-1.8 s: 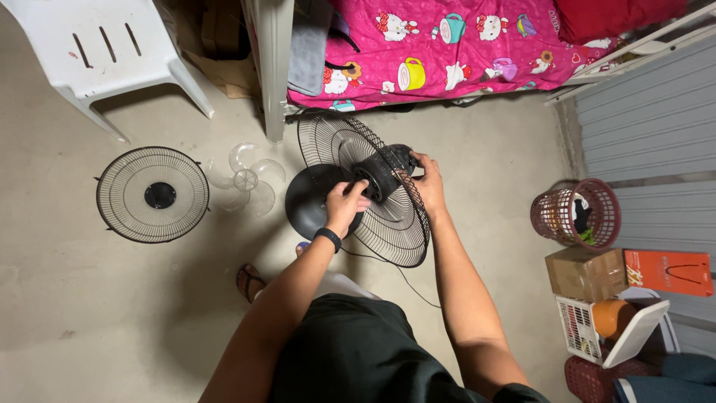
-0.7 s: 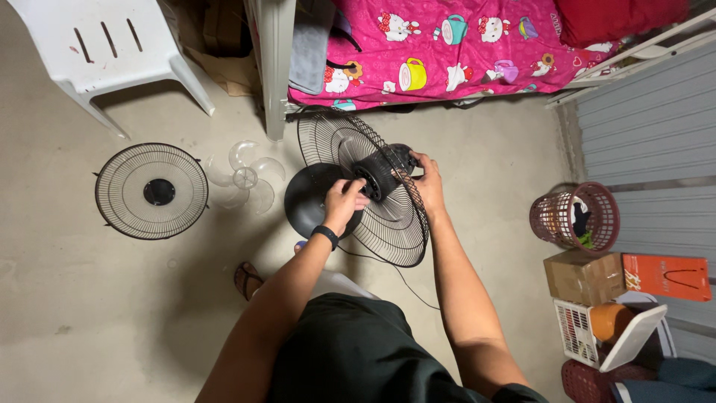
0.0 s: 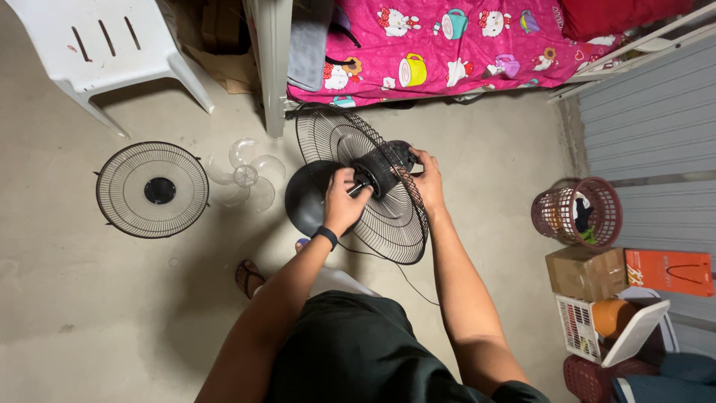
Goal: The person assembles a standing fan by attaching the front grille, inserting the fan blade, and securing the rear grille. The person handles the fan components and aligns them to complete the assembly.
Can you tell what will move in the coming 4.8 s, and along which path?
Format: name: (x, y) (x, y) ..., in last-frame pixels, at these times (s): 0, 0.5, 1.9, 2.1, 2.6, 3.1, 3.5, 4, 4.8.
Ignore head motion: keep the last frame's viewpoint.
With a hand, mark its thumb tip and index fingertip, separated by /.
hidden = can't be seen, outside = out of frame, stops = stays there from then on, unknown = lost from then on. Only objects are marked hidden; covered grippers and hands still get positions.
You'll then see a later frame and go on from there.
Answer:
left hand: (370, 190)/(353, 172) (369, 196)/(364, 176) (370, 191)/(355, 181) (365, 181)/(361, 188) (359, 176)/(353, 178) (369, 184)/(355, 181) (357, 174)/(363, 191) (369, 201)/(359, 176) (357, 175)/(364, 199)

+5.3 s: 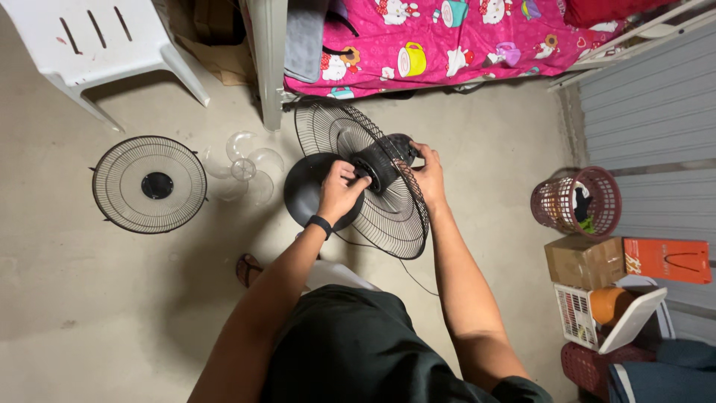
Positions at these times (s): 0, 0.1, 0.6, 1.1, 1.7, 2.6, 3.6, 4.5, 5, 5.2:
left hand: (367, 179)/(351, 170) (368, 180)/(353, 171) (355, 165)/(358, 178) (369, 188)/(353, 167) (354, 167)/(363, 192) (357, 172)/(358, 186) (365, 185)/(351, 168) (365, 191)/(354, 168) stops

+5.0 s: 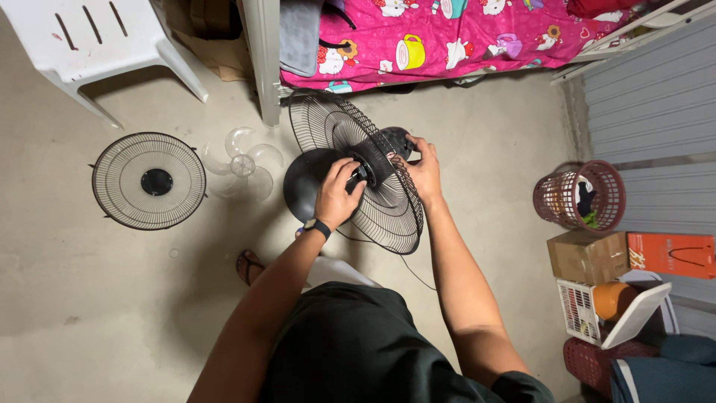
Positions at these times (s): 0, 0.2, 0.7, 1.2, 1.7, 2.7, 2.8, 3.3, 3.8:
left hand: (363, 182)/(357, 163) (363, 183)/(355, 163) (363, 182)/(355, 162) (362, 172)/(349, 162) (350, 163)/(352, 172) (363, 186)/(360, 168) (364, 186)/(362, 169) (362, 173)/(355, 167) (371, 175)/(357, 162)

